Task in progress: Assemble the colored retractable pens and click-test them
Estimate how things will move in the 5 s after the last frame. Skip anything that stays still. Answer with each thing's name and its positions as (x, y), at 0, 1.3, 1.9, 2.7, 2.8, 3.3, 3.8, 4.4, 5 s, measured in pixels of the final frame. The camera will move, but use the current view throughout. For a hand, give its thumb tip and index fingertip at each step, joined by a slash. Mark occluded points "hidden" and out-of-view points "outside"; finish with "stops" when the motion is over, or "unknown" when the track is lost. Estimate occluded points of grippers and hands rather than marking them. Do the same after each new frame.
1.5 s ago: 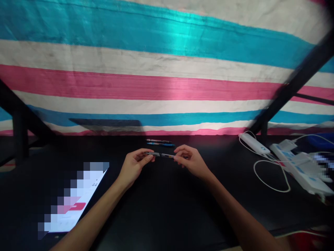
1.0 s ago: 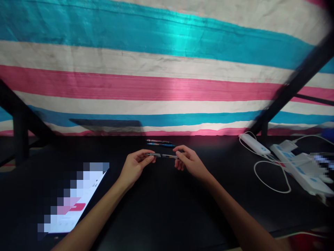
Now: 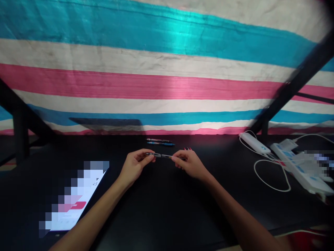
gray and clear retractable pen: (165, 156) (169, 157) (174, 160) (186, 150) (185, 152) (188, 149) (190, 149) (203, 155) (202, 160)
left hand: (155, 157)/(155, 154) (155, 158)/(158, 158) (170, 172)/(169, 170) (166, 169)/(161, 173) (162, 165)/(157, 172) (160, 163)/(156, 170) (160, 163)/(156, 170) (158, 158)/(158, 148) (159, 156)/(159, 147)
right hand: (173, 159)/(173, 162) (176, 154)/(177, 160) (185, 144)/(179, 148) (193, 129)/(193, 140) (191, 131)/(193, 141) (194, 129)/(194, 141) (196, 127)/(196, 141) (196, 148)/(195, 147) (196, 152)/(195, 149)

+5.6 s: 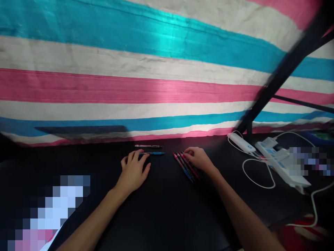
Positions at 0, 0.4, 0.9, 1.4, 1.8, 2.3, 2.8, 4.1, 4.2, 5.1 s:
blue retractable pen: (151, 153) (151, 159) (154, 156) (162, 164) (158, 163) (159, 159) (158, 159) (149, 180) (149, 179) (157, 165)
left hand: (148, 163)/(150, 156) (146, 163)/(148, 159) (149, 163)/(150, 161) (160, 174)/(165, 172) (150, 164)/(149, 155) (145, 163)/(144, 158) (144, 163)/(143, 159) (144, 169)/(141, 177) (142, 171)/(141, 177) (151, 170)/(150, 164)
right hand: (186, 154)/(185, 154) (185, 155)/(184, 155) (183, 151)/(182, 153) (163, 173)/(158, 170) (166, 168)/(160, 164) (171, 161)/(169, 155) (173, 160)/(169, 157) (160, 189)/(158, 193) (159, 186)/(157, 188) (167, 164)/(168, 165)

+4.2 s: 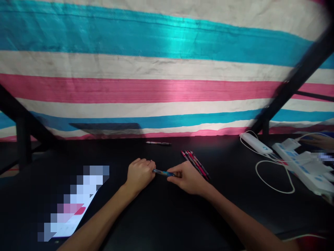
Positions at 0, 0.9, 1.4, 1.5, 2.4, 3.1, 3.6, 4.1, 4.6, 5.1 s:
blue retractable pen: (159, 172) (166, 159) (164, 158) (164, 158) (167, 156) (167, 156) (164, 150) (166, 151) (168, 153) (169, 157)
left hand: (153, 165)/(151, 170) (160, 164)/(160, 159) (155, 157)/(155, 157) (155, 157)/(154, 155) (156, 159)/(155, 156) (156, 158)/(155, 156) (151, 154)/(149, 151) (151, 154)/(150, 152) (154, 157)/(153, 154) (160, 162)/(158, 160)
right hand: (168, 179)/(165, 180) (175, 159)/(176, 161) (176, 157)/(176, 160) (177, 157)/(177, 161) (178, 158)/(178, 152) (180, 155)/(181, 155) (189, 149)/(192, 144) (188, 152)/(192, 141) (186, 153)/(189, 143) (180, 158)/(184, 148)

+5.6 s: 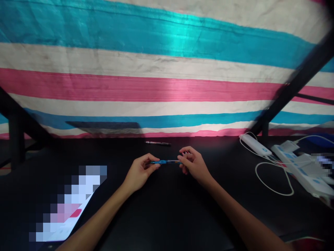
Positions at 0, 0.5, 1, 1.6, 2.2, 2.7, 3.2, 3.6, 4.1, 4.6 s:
blue retractable pen: (169, 162) (168, 159) (168, 160) (167, 158) (167, 158) (168, 157) (163, 159) (165, 160) (166, 162) (182, 161)
left hand: (161, 166)/(159, 163) (160, 164)/(157, 161) (159, 163)/(157, 160) (158, 162)/(156, 159) (158, 162)/(156, 159) (156, 158)/(156, 155) (147, 151)/(145, 164) (148, 152)/(144, 164) (150, 153)/(145, 166) (173, 177)/(169, 186)
right hand: (179, 156)/(181, 153) (180, 155)/(182, 165) (181, 154)/(183, 163) (180, 158)/(180, 160) (182, 153)/(181, 159) (180, 158)/(181, 157) (177, 164)/(176, 161) (175, 166)/(175, 163) (176, 167)/(177, 164) (190, 147)/(187, 145)

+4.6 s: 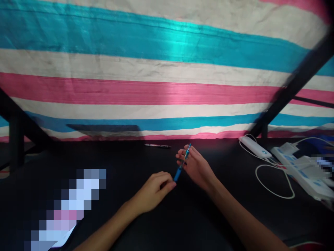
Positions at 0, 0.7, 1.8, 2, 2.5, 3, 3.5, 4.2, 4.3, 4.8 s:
blue retractable pen: (182, 163) (205, 166) (204, 164) (207, 160) (203, 162) (202, 165) stops
black and clear retractable pen: (158, 146) (158, 146) (158, 146) (158, 146) (158, 146) (158, 146) (158, 146) (157, 145) (159, 145) (171, 157)
left hand: (173, 179)/(169, 189) (170, 179)/(167, 185) (170, 181)/(168, 186) (170, 181)/(168, 186) (169, 181)/(168, 186) (169, 181)/(168, 186) (169, 181)/(167, 186) (167, 182)/(166, 187) (167, 181)/(165, 186) (161, 169)/(162, 163)
right hand: (190, 149)/(187, 148) (207, 144)/(210, 156) (210, 140)/(208, 154) (205, 144)/(203, 146) (200, 155)/(198, 148) (197, 157)/(196, 156) (194, 157)/(195, 155) (167, 151)/(167, 146) (167, 148)/(167, 147) (173, 152)/(168, 154)

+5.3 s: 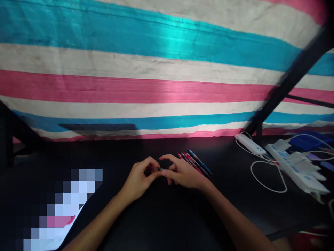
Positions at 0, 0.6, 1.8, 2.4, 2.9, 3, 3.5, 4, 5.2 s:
black and clear retractable pen: (162, 169) (164, 155) (160, 162) (156, 170) (157, 167) (160, 164) (162, 154) (163, 156) (165, 154)
left hand: (161, 171)/(157, 169) (151, 160)/(148, 155) (155, 165)/(155, 163) (152, 162)/(147, 170) (152, 164)/(149, 168) (155, 165)/(153, 162) (148, 157)/(149, 156) (151, 159)/(151, 157) (148, 156)/(148, 154)
right hand: (163, 173)/(161, 163) (177, 154)/(176, 157) (170, 162)/(169, 169) (165, 170)/(168, 178) (165, 164)/(167, 174) (168, 160)/(170, 169) (175, 153)/(174, 154) (174, 158)/(175, 152) (178, 156)/(182, 145)

